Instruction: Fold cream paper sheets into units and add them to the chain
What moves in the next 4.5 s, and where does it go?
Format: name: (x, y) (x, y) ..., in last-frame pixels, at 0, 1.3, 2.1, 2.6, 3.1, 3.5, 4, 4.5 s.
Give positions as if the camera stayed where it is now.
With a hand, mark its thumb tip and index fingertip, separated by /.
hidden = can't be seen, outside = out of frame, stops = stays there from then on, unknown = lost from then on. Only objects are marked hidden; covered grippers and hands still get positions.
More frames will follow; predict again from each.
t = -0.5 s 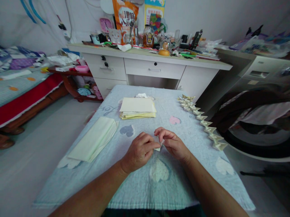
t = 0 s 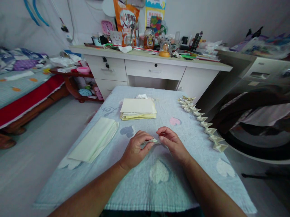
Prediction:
small folded cream paper: (154, 141) (152, 140) (153, 145) (155, 147) (156, 142) (156, 142) (156, 143) (153, 147)
right hand: (161, 138)/(158, 133) (155, 141)/(152, 139) (155, 139)/(154, 141) (157, 137)/(157, 141) (158, 134)/(160, 137) (159, 135)/(160, 136) (158, 135)/(159, 138) (154, 138)/(155, 141)

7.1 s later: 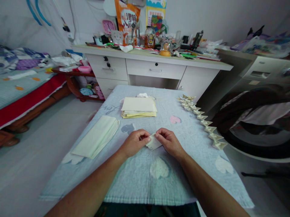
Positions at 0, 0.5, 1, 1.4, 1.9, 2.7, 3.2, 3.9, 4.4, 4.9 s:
small folded cream paper: (154, 142) (151, 134) (153, 136) stops
left hand: (152, 139)/(151, 141) (150, 136)/(144, 126) (149, 140)/(151, 139) (151, 142)/(151, 137) (152, 144)/(151, 137) (150, 142)/(152, 137) (151, 143)/(154, 133) stops
right hand: (155, 135)/(156, 138) (156, 136)/(158, 130) (157, 137)/(157, 134) (154, 139)/(156, 136) (155, 137)/(158, 133) (162, 137)/(164, 130) (157, 139)/(152, 133) (158, 139)/(154, 132) (160, 140)/(156, 135) (159, 142)/(156, 135)

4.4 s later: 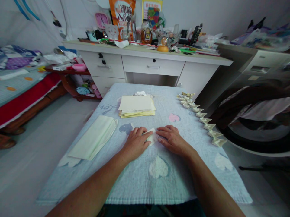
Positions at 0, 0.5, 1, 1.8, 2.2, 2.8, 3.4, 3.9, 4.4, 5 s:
left hand: (149, 142)/(153, 134) (149, 143)/(153, 134) (149, 142)/(154, 134) (149, 143)/(155, 136) (149, 142)/(156, 135) (147, 138)/(149, 135) (146, 135)/(147, 136) (148, 141)/(150, 141) (151, 140)/(152, 140) (150, 137)/(149, 138)
right hand: (159, 139)/(155, 134) (158, 141)/(155, 133) (159, 135)/(157, 127) (153, 128)/(157, 120) (159, 130)/(160, 119) (154, 142)/(151, 136) (157, 135)/(154, 132) (160, 140)/(154, 133) (159, 140)/(156, 141) (159, 135)/(159, 138)

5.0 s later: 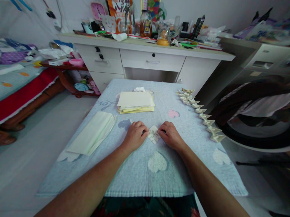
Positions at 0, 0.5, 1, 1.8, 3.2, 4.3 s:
left hand: (148, 132)/(148, 134) (148, 131)/(146, 133) (148, 131)/(146, 133) (143, 128)/(145, 128) (151, 140)/(156, 134) (151, 140)/(156, 135)
right hand: (158, 131)/(158, 134) (158, 130)/(160, 133) (158, 129)/(160, 133) (158, 129)/(160, 132) (162, 130)/(162, 133) (164, 132)/(162, 118)

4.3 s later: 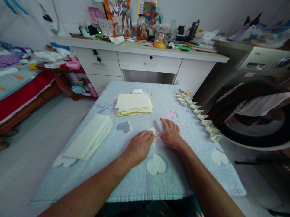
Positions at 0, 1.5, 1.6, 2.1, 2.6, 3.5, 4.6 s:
right hand: (162, 134)/(161, 119) (161, 135)/(161, 135) (161, 134)/(161, 135) (159, 135)/(159, 134) (160, 134)/(160, 135) (160, 132)/(160, 133) (157, 133)/(153, 134)

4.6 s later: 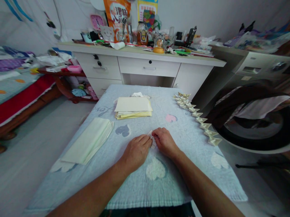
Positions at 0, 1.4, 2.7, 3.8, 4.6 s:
left hand: (149, 145)/(152, 143) (145, 139)/(144, 141) (147, 138)/(146, 135) (145, 140)/(143, 143) (143, 137)/(140, 140)

